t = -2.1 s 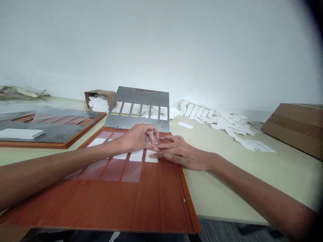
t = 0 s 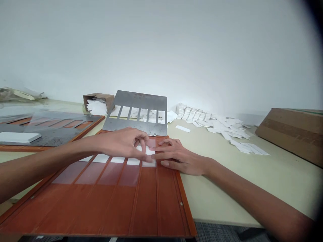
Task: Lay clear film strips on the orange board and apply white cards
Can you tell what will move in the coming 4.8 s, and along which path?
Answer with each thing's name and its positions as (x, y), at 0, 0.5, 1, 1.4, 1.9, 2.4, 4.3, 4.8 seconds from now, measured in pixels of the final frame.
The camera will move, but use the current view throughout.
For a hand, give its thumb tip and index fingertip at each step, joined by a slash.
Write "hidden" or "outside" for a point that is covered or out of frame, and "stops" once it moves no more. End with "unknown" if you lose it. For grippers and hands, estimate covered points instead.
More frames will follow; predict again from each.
left hand: (152, 163)/(148, 153) (153, 173)/(146, 155) (152, 160)/(146, 158) (152, 159)/(146, 155) (154, 155)/(147, 155) (153, 155)/(145, 155) (152, 148)/(147, 154) (156, 149)/(136, 161)
right hand: (162, 164)/(149, 158) (163, 162)/(148, 152) (164, 158)/(150, 145) (164, 160)/(149, 150) (163, 164)/(148, 157) (163, 165)/(148, 158) (162, 166)/(148, 159) (161, 162)/(146, 158)

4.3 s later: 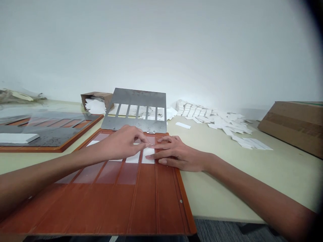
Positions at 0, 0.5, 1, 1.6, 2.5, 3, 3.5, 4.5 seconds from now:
clear film strip: (150, 145) (149, 145) (148, 142) (149, 142) (150, 149) (150, 150) (149, 152) (149, 153)
left hand: (151, 145)/(146, 152) (154, 147)/(134, 160) unknown

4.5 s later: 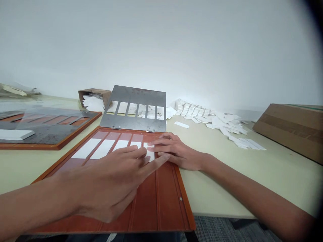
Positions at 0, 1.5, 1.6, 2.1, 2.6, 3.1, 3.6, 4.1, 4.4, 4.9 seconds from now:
white card: (149, 153) (149, 153) (149, 153) (147, 151) (145, 135) (134, 130) (125, 150) (116, 168) (112, 176) (118, 173)
clear film strip: (149, 151) (143, 152) (143, 152) (133, 152) (129, 136) (118, 129) (118, 146) (100, 170) (91, 182) (98, 178)
left hand: (134, 188)/(172, 160) (112, 163)/(132, 135) (101, 156)/(120, 127) unknown
right hand: (161, 156)/(148, 152) (156, 141)/(152, 135) (154, 142)/(151, 136) (144, 159)/(150, 140) (140, 136)/(144, 133) (129, 136)/(139, 137) (123, 155)/(142, 154) (112, 178)/(124, 172) (110, 194)/(119, 180) (110, 190)/(112, 174)

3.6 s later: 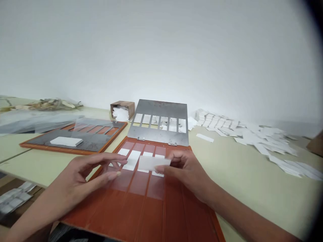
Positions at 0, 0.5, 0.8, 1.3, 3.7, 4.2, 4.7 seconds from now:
white card: (154, 165) (149, 182) (147, 190) (151, 187) hidden hidden hidden
clear film strip: (154, 165) (144, 188) (141, 200) (145, 196) hidden hidden hidden
left hand: (117, 173)/(121, 162) (137, 184)/(137, 189) (134, 190)/(136, 193) (136, 193)/(140, 191) unknown
right hand: (156, 172)/(171, 171) (150, 195)/(157, 189) (150, 211)/(156, 198) (149, 207)/(150, 191) (258, 122)/(232, 135) (235, 130)/(236, 132) (171, 146)/(163, 146)

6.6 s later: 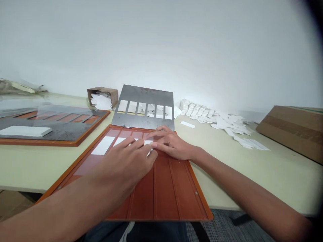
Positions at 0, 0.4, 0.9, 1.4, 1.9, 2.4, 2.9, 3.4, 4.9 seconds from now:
clear film strip: (148, 148) (148, 151) (147, 145) (147, 144) (147, 144) (147, 144) (147, 144) (147, 144) (148, 139)
left hand: (135, 164)/(146, 163) (137, 158)/(144, 162) (147, 145)/(144, 150) (148, 146)/(147, 148) (149, 146)/(146, 148) (146, 146)/(145, 148) (147, 143)/(144, 146) (151, 140)/(138, 154) (146, 134)/(146, 136)
right hand: (152, 146)/(159, 158) (153, 147)/(156, 157) (159, 142)/(148, 145) (158, 143)/(150, 132) (158, 150)/(146, 146) (158, 154)/(142, 151) (157, 153)/(143, 152) (157, 154)/(144, 153) (158, 157)/(148, 154)

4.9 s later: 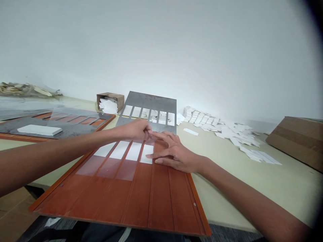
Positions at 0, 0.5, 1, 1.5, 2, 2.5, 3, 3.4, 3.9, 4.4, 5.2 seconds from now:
clear film strip: (149, 145) (148, 151) (148, 150) (148, 151) (148, 152) (148, 152) (148, 152) (148, 151) (148, 147) (148, 152) (148, 152)
left hand: (147, 139)/(147, 141) (145, 146)/(147, 152) (139, 147)/(146, 153) (137, 147)/(146, 154) (139, 147)/(146, 156) (140, 144)/(148, 149) (144, 152)/(147, 155) (145, 146)/(149, 151) (150, 139)/(152, 136) (146, 147)/(148, 150) (146, 149)/(144, 158)

